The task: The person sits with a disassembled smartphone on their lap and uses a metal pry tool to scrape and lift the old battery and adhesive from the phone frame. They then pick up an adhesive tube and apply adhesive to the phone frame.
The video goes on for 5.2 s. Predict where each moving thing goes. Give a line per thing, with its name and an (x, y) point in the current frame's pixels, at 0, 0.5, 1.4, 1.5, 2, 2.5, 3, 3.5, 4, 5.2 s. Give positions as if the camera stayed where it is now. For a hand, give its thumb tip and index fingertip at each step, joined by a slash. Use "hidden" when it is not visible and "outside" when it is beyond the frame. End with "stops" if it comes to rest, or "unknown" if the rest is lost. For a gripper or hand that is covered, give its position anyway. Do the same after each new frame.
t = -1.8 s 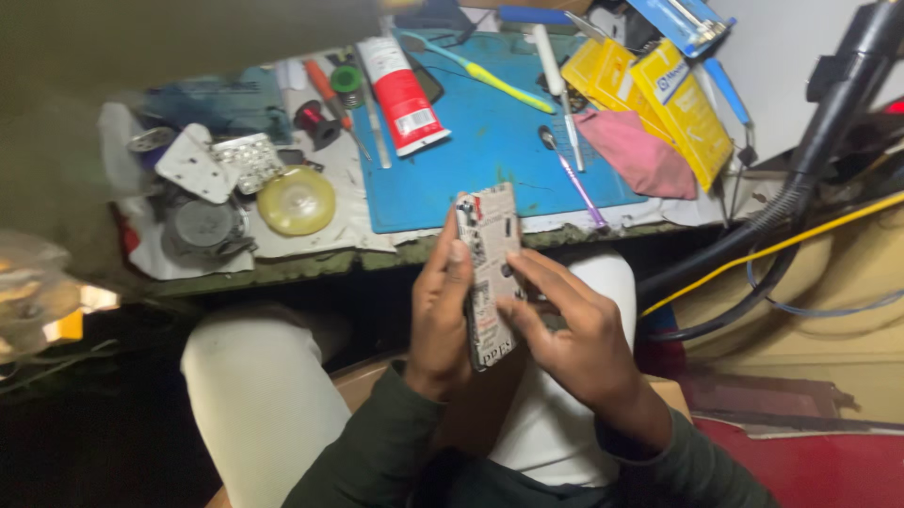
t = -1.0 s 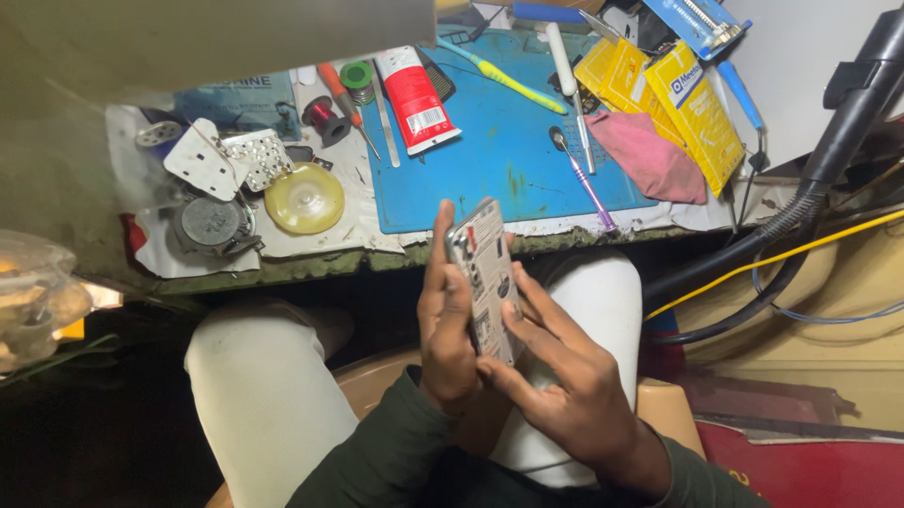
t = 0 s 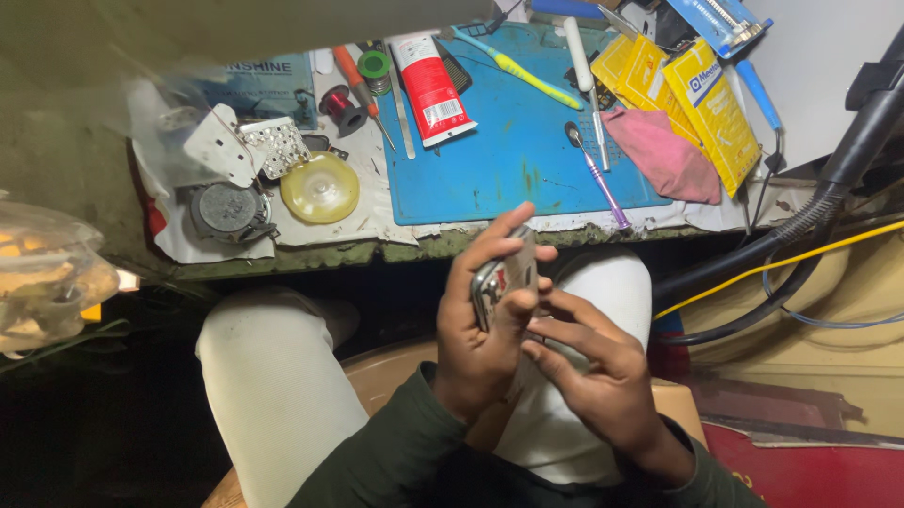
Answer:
smartphone body: (506, 291) (527, 327) (536, 366) (528, 354) (500, 368) (505, 345) (539, 334) (559, 336) (565, 345) (563, 353)
phone back cover: (514, 285) (532, 327) (539, 366) (531, 355) (505, 365) (509, 340) (542, 327) (562, 331) (569, 337) (566, 345)
left hand: (524, 297)/(518, 245) (526, 277)/(524, 229) (554, 320)/(554, 273) (539, 306)/(536, 259) (467, 273)/(464, 293) (438, 261)/(460, 289) (463, 305)/(479, 296) (517, 332)/(517, 327) (544, 351)/(552, 318) (538, 366)/(539, 341)
right hand: (529, 352)/(530, 322) (563, 346)/(544, 335) (573, 367)/(568, 349) (562, 380)/(555, 342) (547, 389)/(539, 352) (540, 406)/(552, 370) (571, 392)/(589, 359) (611, 398)/(592, 346) (590, 378)/(598, 338) (611, 375)/(605, 342)

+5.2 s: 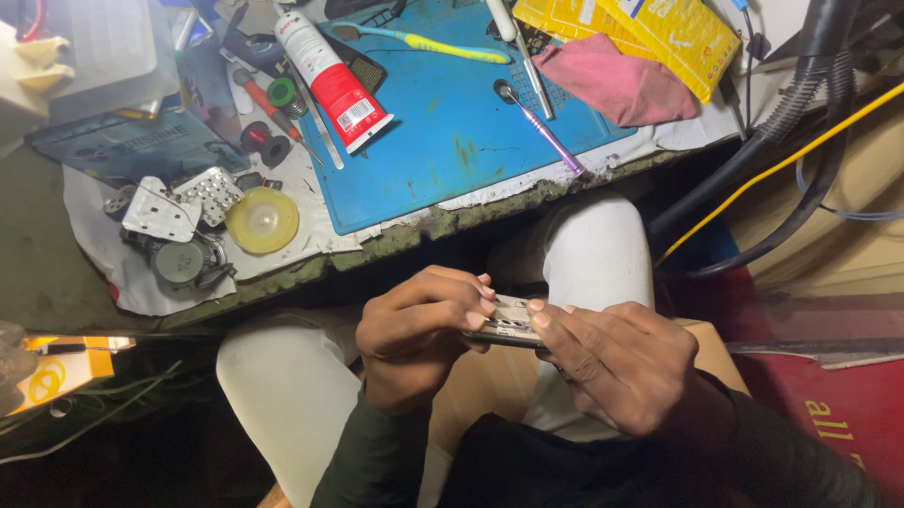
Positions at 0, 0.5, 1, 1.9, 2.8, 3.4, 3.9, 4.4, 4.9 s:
smartphone body: (508, 325) (510, 297) (525, 326) (548, 360) (527, 370) (526, 377) (523, 371) (518, 367) (525, 370)
phone back cover: (510, 316) (510, 289) hidden hidden hidden hidden hidden hidden hidden
left hand: (491, 341)/(475, 320) (521, 321)/(438, 217) (545, 346)/(491, 216) (570, 384)/(547, 272) (578, 372)/(542, 289) (558, 373)/(535, 301) (550, 374)/(531, 305) (540, 361)/(523, 299) (546, 358)/(528, 302)
right hand: (571, 336)/(542, 307) (534, 351)/(524, 286) (542, 392)/(523, 262) (556, 395)/(543, 303) (563, 336)/(531, 319) (547, 342)/(527, 323) (545, 346)/(544, 328) (533, 332)/(527, 322) (544, 328)/(536, 318)

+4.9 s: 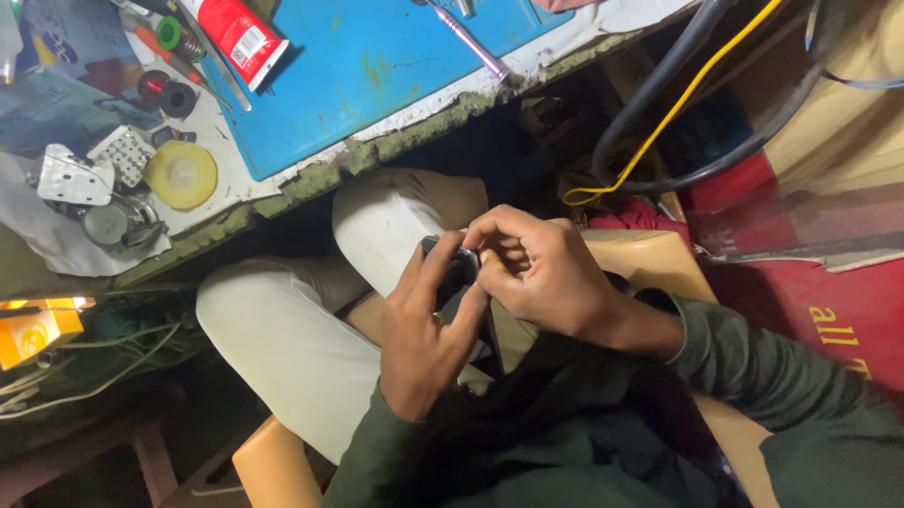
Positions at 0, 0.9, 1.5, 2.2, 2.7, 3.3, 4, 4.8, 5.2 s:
smartphone body: (460, 299) (437, 328) (433, 332) (425, 337) (415, 317) (412, 327) (336, 122) (305, 165) (288, 167)
phone back cover: hidden (499, 293) (504, 297) (371, 62) (357, 46) stops
silver metal pry knife: (465, 7) (465, 7) (465, 7) (465, 7) (465, 7) (465, 7) outside (506, 129) (449, 133)
left hand: (479, 286)/(458, 231) (389, 294)/(410, 235) (381, 302)/(417, 246) (368, 292)/(412, 238) (358, 281)/(395, 236) (375, 307)/(394, 262) (343, 137)/(258, 68) (336, 190)/(301, 150) (305, 183)/(277, 166)
right hand: (481, 255)/(473, 246) (494, 260)/(475, 215) (500, 266)/(483, 221) (366, 12)/outside (485, 43)/(489, 22) outside outside (479, 114)/(488, 76) (398, 135)/(382, 109)

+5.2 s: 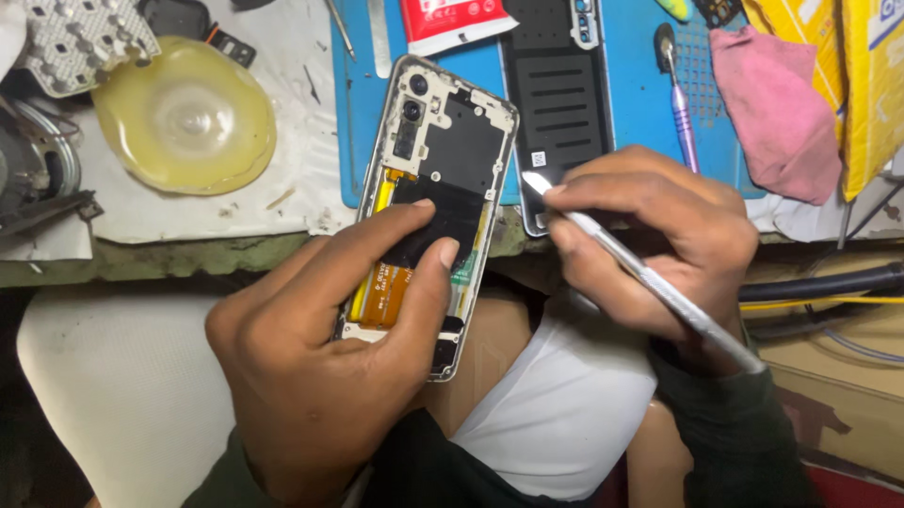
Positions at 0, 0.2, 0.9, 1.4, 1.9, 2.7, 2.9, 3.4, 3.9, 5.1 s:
silver metal pry knife: (650, 278) (640, 261) (651, 256) (633, 275) (627, 277) (630, 270) (631, 260) (642, 251) (644, 244) (661, 217)
left hand: (443, 256)/(411, 210) (432, 252)/(404, 200) (435, 253)/(409, 200) (435, 253)/(412, 205) (435, 257)/(413, 206) (430, 271)/(409, 215) stops
right hand: (563, 230)/(567, 190) (536, 213)/(538, 177) (522, 207)/(527, 188) (516, 205)/(532, 196) (509, 220)/(518, 208) (507, 213)/(524, 205) (513, 194)/(530, 181) (521, 179)/(537, 172) (519, 180)/(534, 170) (534, 148)/(547, 141)

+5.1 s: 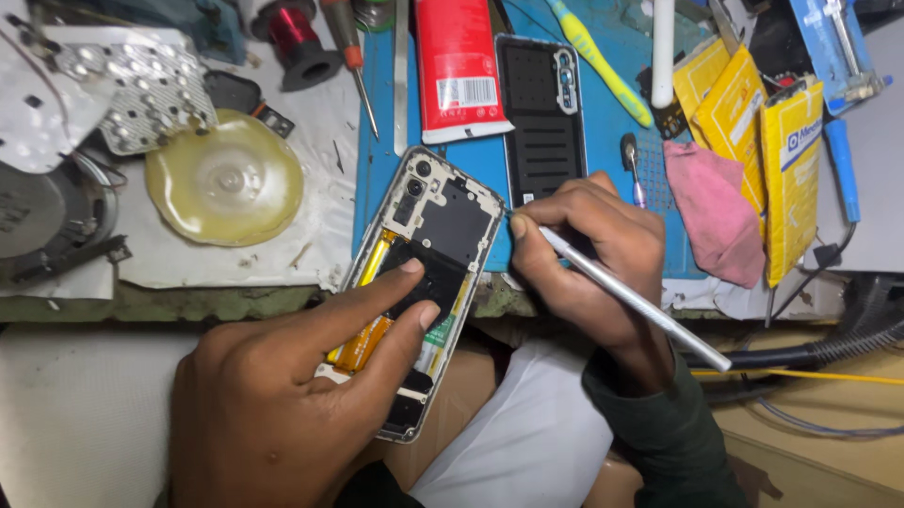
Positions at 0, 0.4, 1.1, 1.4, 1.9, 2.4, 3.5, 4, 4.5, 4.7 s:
smartphone body: (415, 292) (416, 292) (413, 292) (415, 292) (415, 292) (417, 289) (514, 322) (520, 411) (533, 428) (532, 429)
silver metal pry knife: (626, 294) (622, 305) (619, 313) (616, 313) (610, 336) (591, 379) (651, 446) (671, 472) outside outside
left hand: (423, 325)/(407, 269) (422, 323)/(407, 268) (422, 319)/(406, 268) (422, 319)/(405, 267) (426, 308)/(405, 261) (429, 307)/(412, 263) (561, 468)/(601, 447) (507, 428)/(516, 413) (521, 472)/(514, 407) (517, 476)/(510, 413)
right hand: (519, 222)/(531, 218) (510, 241)/(521, 234) (503, 260)/(514, 250) (502, 265)/(512, 252) (497, 295)/(509, 281) (490, 304)/(505, 300) (604, 357)/(611, 339) (620, 392)/(635, 380) (537, 436)/(549, 437) (536, 439)/(549, 443)

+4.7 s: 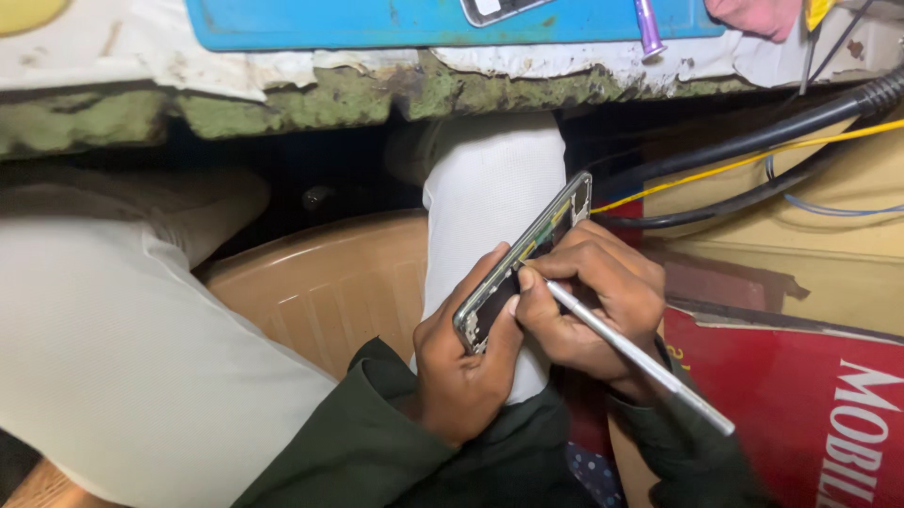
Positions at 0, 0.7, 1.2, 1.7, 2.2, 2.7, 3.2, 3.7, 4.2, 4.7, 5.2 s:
silver metal pry knife: (631, 351) (626, 346) (626, 351) (628, 346) (611, 370) (604, 384) (624, 375) (604, 382) (587, 412) (597, 403) (596, 406)
left hand: (514, 310)/(498, 250) (508, 317)/(488, 263) (506, 317)/(487, 267) (505, 318)/(485, 267) (505, 317)/(482, 267) (497, 322)/(476, 268) (506, 321)/(486, 268) (504, 324)/(484, 267) (504, 327)/(480, 269) (504, 328)/(482, 269) (506, 336)/(479, 270)
right hand: (527, 268)/(541, 268) (529, 258)/(543, 264) (524, 269)/(541, 274) (533, 258)/(548, 264) (522, 279)/(540, 284) (507, 293)/(529, 299) (519, 287)/(537, 296) (509, 293)/(531, 296) (494, 312)/(519, 319) (498, 319)/(511, 320) (492, 318)/(517, 325)

